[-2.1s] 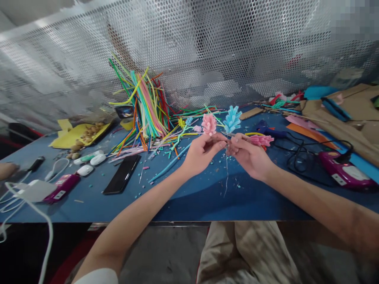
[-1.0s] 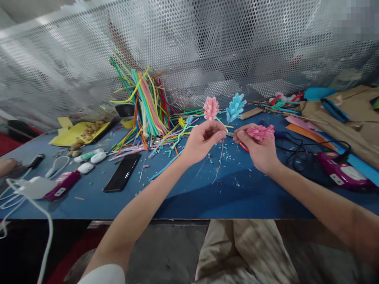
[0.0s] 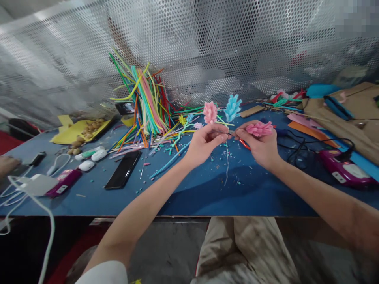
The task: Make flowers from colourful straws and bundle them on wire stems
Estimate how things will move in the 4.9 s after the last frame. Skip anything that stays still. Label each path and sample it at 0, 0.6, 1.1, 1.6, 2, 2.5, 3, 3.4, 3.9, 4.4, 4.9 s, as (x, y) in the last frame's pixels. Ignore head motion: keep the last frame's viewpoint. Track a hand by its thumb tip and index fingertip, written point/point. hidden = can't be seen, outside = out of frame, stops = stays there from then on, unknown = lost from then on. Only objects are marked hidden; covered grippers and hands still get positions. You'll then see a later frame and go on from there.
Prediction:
left hand: (229, 138)/(228, 132) (227, 136)/(225, 128) (225, 136)/(223, 128) (224, 135)/(224, 127) (229, 138)/(229, 130) (230, 140)/(228, 131) (231, 141)/(233, 139) (231, 143)/(231, 143) (232, 142)/(230, 138) (231, 139)/(229, 136) (226, 136)/(225, 131)
right hand: (237, 131)/(238, 132) (237, 135)/(238, 137) (243, 131)/(243, 129) (236, 138)/(232, 132) (230, 138)/(228, 131) (231, 137)/(230, 135) (232, 136)/(231, 135) (233, 139)/(232, 139) (233, 136)/(232, 133) (232, 136)/(230, 135) (244, 131)/(250, 112)

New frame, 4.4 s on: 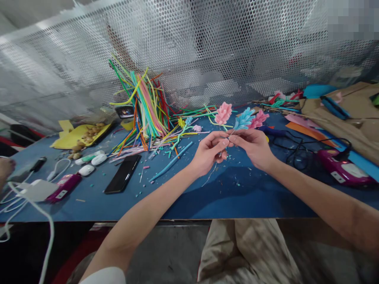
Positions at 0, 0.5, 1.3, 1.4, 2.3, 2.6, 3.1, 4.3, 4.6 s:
bunch of pink and blue straw flowers on wire stems: (232, 132) (226, 129) (225, 128) (224, 128) (231, 132) (228, 132) (227, 133) (232, 130) (232, 130)
left hand: (229, 141)/(227, 138) (224, 138)/(223, 133) (224, 138)/(221, 134) (223, 137)/(220, 134) (229, 141)/(226, 138) (228, 140)/(224, 138) (228, 140)/(224, 138) (230, 139)/(229, 136) (227, 140)/(226, 138)
right hand: (230, 138)/(228, 137) (242, 133)/(247, 114) (241, 128)/(247, 129) (241, 128)/(247, 129) (234, 133)/(230, 133) (231, 135)/(230, 135) stops

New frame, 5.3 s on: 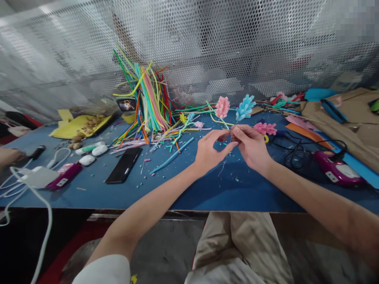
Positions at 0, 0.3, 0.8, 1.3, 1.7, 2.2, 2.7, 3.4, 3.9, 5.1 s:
left hand: (235, 144)/(233, 133) (230, 140)/(231, 130) (232, 139)/(234, 134) (234, 138)/(229, 136) (240, 147)/(231, 136) (225, 126)/(233, 137) (226, 128)/(229, 137) (230, 141)/(226, 131) (228, 143)/(233, 133) (235, 146)/(233, 135)

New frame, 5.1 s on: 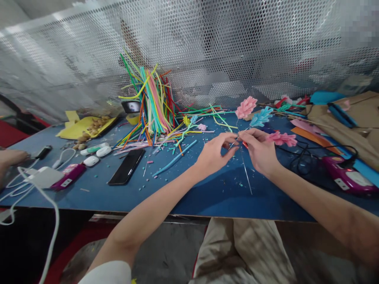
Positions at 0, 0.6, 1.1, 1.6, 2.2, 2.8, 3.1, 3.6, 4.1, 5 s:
bunch of pink and blue straw flowers on wire stems: (247, 130) (247, 131) (254, 126) (249, 130) (251, 128) (252, 129) (251, 129) (246, 131) (251, 130) (254, 127)
left hand: (240, 150)/(238, 139) (233, 139)/(235, 146) (230, 137)/(226, 135) (231, 145)/(235, 138) (240, 151)/(237, 142) (231, 138)/(235, 147) (233, 139)/(235, 147) (233, 138)/(234, 147) (231, 145)/(233, 135) (237, 143)/(238, 144)
right hand: (240, 134)/(242, 138) (239, 136)/(242, 138) (247, 128)/(247, 132) (241, 132)/(242, 135) (242, 132)/(243, 135) (242, 135)/(244, 135) (241, 134)/(242, 134) (235, 137)/(237, 134) (239, 134)/(244, 135) (243, 136)/(250, 134)

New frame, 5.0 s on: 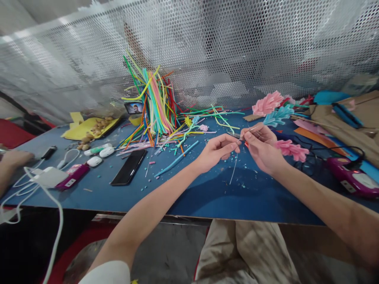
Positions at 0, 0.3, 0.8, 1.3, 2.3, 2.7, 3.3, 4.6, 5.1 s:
left hand: (239, 144)/(240, 145) (237, 150)/(238, 139) (240, 154)/(236, 143) (237, 141)/(235, 151) (230, 143)/(235, 137) (232, 143)/(235, 135) (236, 141)/(235, 141) (237, 148)/(234, 144) (240, 147)/(239, 155)
right hand: (245, 136)/(252, 135) (244, 134)/(251, 136) (241, 136)/(247, 137) (242, 139)/(248, 138) (240, 135)/(242, 133) (243, 132)/(243, 133) (243, 134)/(242, 135) (244, 134)/(246, 136) (245, 138)/(248, 137)

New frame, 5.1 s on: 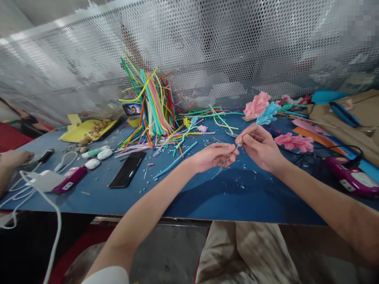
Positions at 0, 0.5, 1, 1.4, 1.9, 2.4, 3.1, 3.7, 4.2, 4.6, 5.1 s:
bunch of pink and blue straw flowers on wire stems: (253, 128) (256, 129) (254, 129) (260, 126) (257, 129) (252, 127) (248, 131) (263, 127) (272, 123) (264, 126) (256, 131)
left hand: (238, 148)/(237, 156) (233, 144)/(228, 134) (228, 142)/(232, 137) (238, 146)/(238, 149) (238, 149)/(231, 141) (231, 146)/(233, 144) (242, 157)/(245, 160) (235, 143)/(236, 141) (237, 145)/(239, 149) (232, 144)/(233, 137) (232, 145)/(233, 144)
right hand: (243, 138)/(246, 138) (243, 131)/(245, 133) (241, 132)/(242, 132) (244, 135)/(244, 135) (242, 131)/(242, 134) (243, 132)/(243, 134) (244, 136)/(245, 140) (250, 129)/(253, 130) (258, 121)/(260, 126) (249, 128)/(249, 130) (239, 135)/(240, 135)

